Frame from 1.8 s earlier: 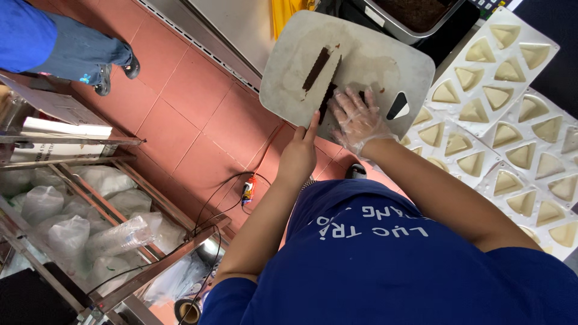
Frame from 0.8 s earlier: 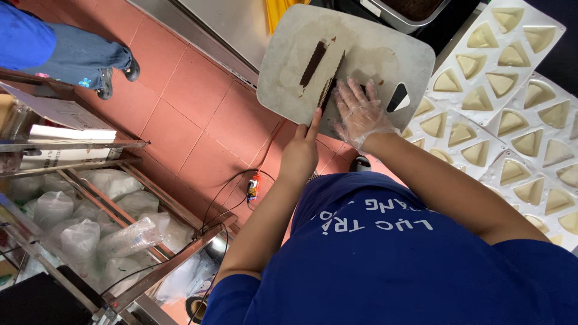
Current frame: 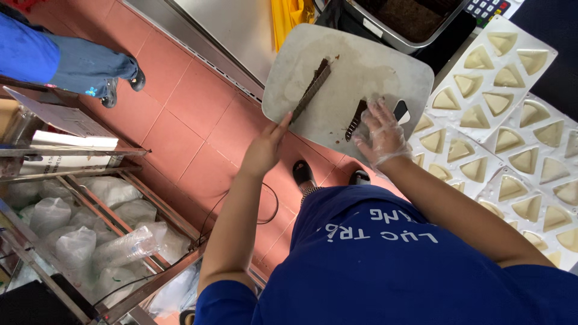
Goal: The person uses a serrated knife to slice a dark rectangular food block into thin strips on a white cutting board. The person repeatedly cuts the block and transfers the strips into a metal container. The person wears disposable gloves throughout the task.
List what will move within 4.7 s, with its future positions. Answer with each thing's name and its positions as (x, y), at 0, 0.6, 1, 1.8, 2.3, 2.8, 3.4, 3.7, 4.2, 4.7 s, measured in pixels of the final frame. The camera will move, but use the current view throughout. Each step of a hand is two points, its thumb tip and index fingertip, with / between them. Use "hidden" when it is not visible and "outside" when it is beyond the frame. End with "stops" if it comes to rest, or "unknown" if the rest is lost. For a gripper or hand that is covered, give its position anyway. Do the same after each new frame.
crinkle-cut knife with black handle: (310, 93) (342, 110) (346, 107) (352, 98) (351, 99) (353, 95) (354, 104) (355, 106) (351, 98) (299, 79)
dark jelly slice: (356, 120) (354, 115) (354, 115) (354, 115) (354, 115) (354, 115) (354, 115) (354, 115) (354, 115) (367, 112)
left hand: (281, 138)/(290, 111) (308, 165)/(321, 129) (315, 166)/(326, 132) (322, 153)/(333, 123) (321, 156)/(332, 125) (323, 151)/(333, 121) (324, 157)/(337, 126) (323, 160)/(335, 129) (321, 149)/(329, 121) (287, 114)/(285, 91)
right hand: (357, 138)/(364, 117) (355, 137)/(358, 131) (355, 135)/(358, 124) (358, 135)/(361, 112) (356, 135)/(361, 115) (357, 135)/(362, 115) (352, 137)/(362, 113) (352, 134)/(362, 109) (353, 134)/(363, 110) (336, 131)/(359, 95)

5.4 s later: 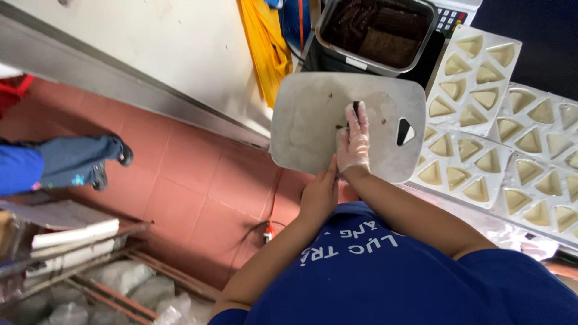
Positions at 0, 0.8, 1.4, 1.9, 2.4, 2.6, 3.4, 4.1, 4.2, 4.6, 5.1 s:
crinkle-cut knife with black handle: (339, 149) (346, 20) (302, 110) (298, 124) (323, 94) (341, 104) (302, 120) (326, 128) (332, 134) (356, 161) (339, 114)
dark jelly scraps: hidden hidden (321, 67) (321, 67) (342, 85) (359, 95) (354, 103) (356, 106) (357, 111) (365, 101) (365, 97)
left hand: (339, 179)/(335, 154) (317, 81)/(328, 46) (291, 150)/(286, 127) (289, 162)/(284, 139) (312, 137)/(311, 112) (312, 150)/(323, 121) (293, 164)/(286, 141) (306, 174)/(302, 150) (299, 181)/(307, 160) (307, 177)/(329, 165) (299, 149)/(310, 126)
right hand: (345, 131)/(349, 105) outside (346, 66)/(340, 62) (352, 81)/(348, 70) (371, 85)/(367, 76) (373, 78)/(358, 58) (361, 91)/(360, 82) (361, 107)/(354, 97) (363, 110)/(356, 104) (391, 88)/(382, 83) (389, 87)/(379, 78)

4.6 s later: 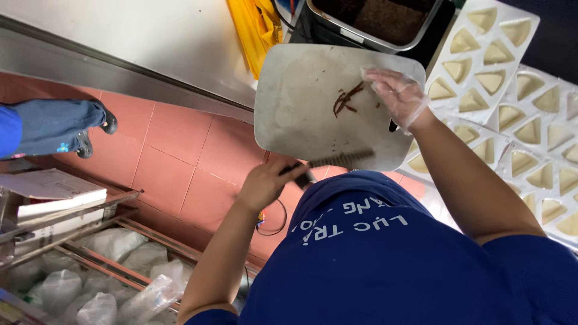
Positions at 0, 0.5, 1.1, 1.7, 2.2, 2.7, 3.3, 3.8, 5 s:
crinkle-cut knife with black handle: (334, 161) (319, 112) (337, 138) (293, 91) (279, 120) (261, 144) (258, 169) (303, 136) (339, 140)
dark rectangular jelly block: hidden hidden hidden hidden hidden hidden outside (447, 24) (373, 110)
left hand: (284, 175)/(306, 164) (276, 147)/(287, 123) (340, 159)/(326, 133) (290, 147)/(276, 121) (280, 176)/(266, 149) (270, 194)/(253, 169) (269, 212)/(250, 189) (295, 189)/(287, 164) (318, 183)/(322, 157)
right hand: (375, 86)/(366, 80) (373, 84)/(364, 73) (345, 100)/(338, 66) outside (406, 11)/outside (405, 24)/(409, 6) (410, 7)/outside (452, 29)/(438, 33) (366, 105)/(366, 87)

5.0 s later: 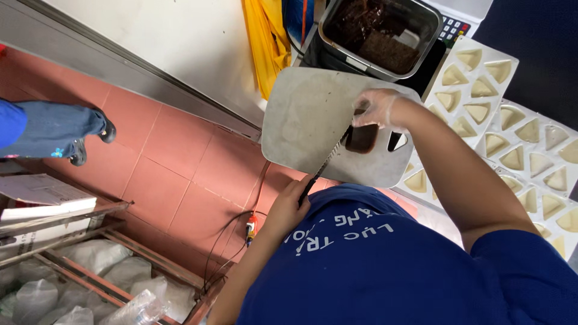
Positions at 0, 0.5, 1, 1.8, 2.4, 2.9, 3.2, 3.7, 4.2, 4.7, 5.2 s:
crinkle-cut knife with black handle: (329, 158) (329, 141) (341, 127) (327, 132) (322, 120) (323, 118) (322, 117) (324, 119) (328, 114) (331, 117) (333, 117)
dark rectangular jelly block: (362, 132) (352, 132) (348, 127) (346, 127) (357, 127) stops
left hand: (307, 198)/(312, 174) (309, 187)/(309, 162) (313, 180)/(322, 150) (303, 168)/(304, 139) (301, 174)/(307, 141) (304, 170)/(308, 139) (304, 171)/(307, 141) (306, 169)/(309, 139) (310, 164)/(313, 136) (311, 168)/(314, 137) (313, 168)/(316, 138)
right hand: (356, 127)/(357, 110) (368, 120)/(369, 111) (346, 141)/(361, 109) (333, 155)/(357, 108) (338, 149)/(344, 142) (334, 150)/(334, 133) (335, 153)/(335, 136) (334, 153)/(334, 136) (333, 153)/(334, 136) (335, 153)/(335, 138) (336, 153)/(339, 140)

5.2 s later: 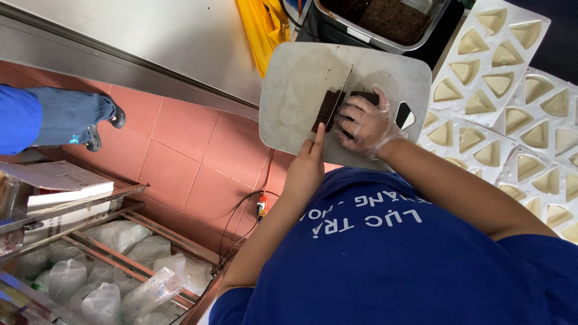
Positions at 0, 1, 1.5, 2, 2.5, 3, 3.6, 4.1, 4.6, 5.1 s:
crinkle-cut knife with black handle: (338, 101) (301, 110) (328, 122) outside (344, 100) (347, 118) (346, 117) (343, 108) (322, 100) (332, 100)
dark jelly slice: (328, 111) (328, 111) (339, 103) hidden hidden hidden hidden hidden hidden hidden
left hand: (318, 156)/(320, 124) (294, 155)/(288, 131) (315, 162)/(312, 136) (326, 72)/(331, 20) (326, 174)/(327, 133) (319, 172)/(332, 141) (316, 174)/(328, 144) (312, 159)/(325, 128) (298, 161)/(304, 129) (308, 157)/(317, 123)
right hand: (342, 139)/(345, 125) (339, 144)/(351, 125) (336, 128)/(346, 117) (378, 18)/(378, 19) (370, 115)/(380, 91) (360, 121)/(375, 91) (362, 119)/(373, 90) (361, 119)/(375, 89) (337, 145)/(344, 106) (340, 139)/(343, 115)

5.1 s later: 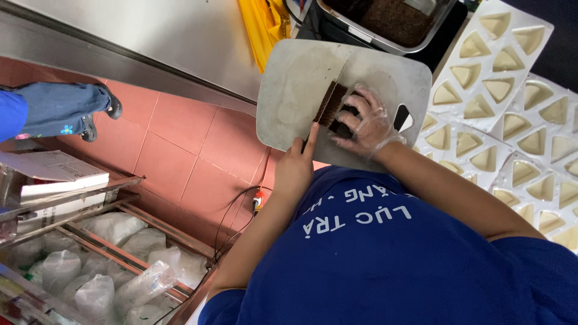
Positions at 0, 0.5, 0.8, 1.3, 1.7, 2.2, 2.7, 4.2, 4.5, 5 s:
crinkle-cut knife with black handle: (329, 99) (332, 95) (332, 95) (337, 92) (337, 89) (303, 113) (324, 95) (326, 120) (319, 128) (310, 140)
dark rectangular jelly block: (348, 117) (347, 115) (344, 114) (348, 116) (354, 117) (352, 122) (352, 122) (384, 93) (374, 116) (348, 108)
dark jelly slice: (331, 104) (331, 104) (331, 104) (331, 104) (331, 104) (331, 104) (343, 48) hidden hidden hidden
left hand: (303, 156)/(313, 122) (305, 152)/(316, 119) (307, 150)/(317, 117) (310, 149)/(320, 115) (313, 150)/(321, 115) (290, 157)/(286, 135) (313, 126)/(310, 94) (287, 178)/(284, 150) (258, 203)/(259, 170) (293, 195)/(295, 156)
right hand: (335, 139)/(339, 115) (336, 137)/(339, 116) (336, 137)/(340, 116) (336, 138)/(344, 120) (339, 132)/(346, 116) (333, 136)/(340, 106) (345, 72)/(351, 51) (370, 110)/(384, 75) (361, 139)/(364, 101) (371, 123)/(364, 88)

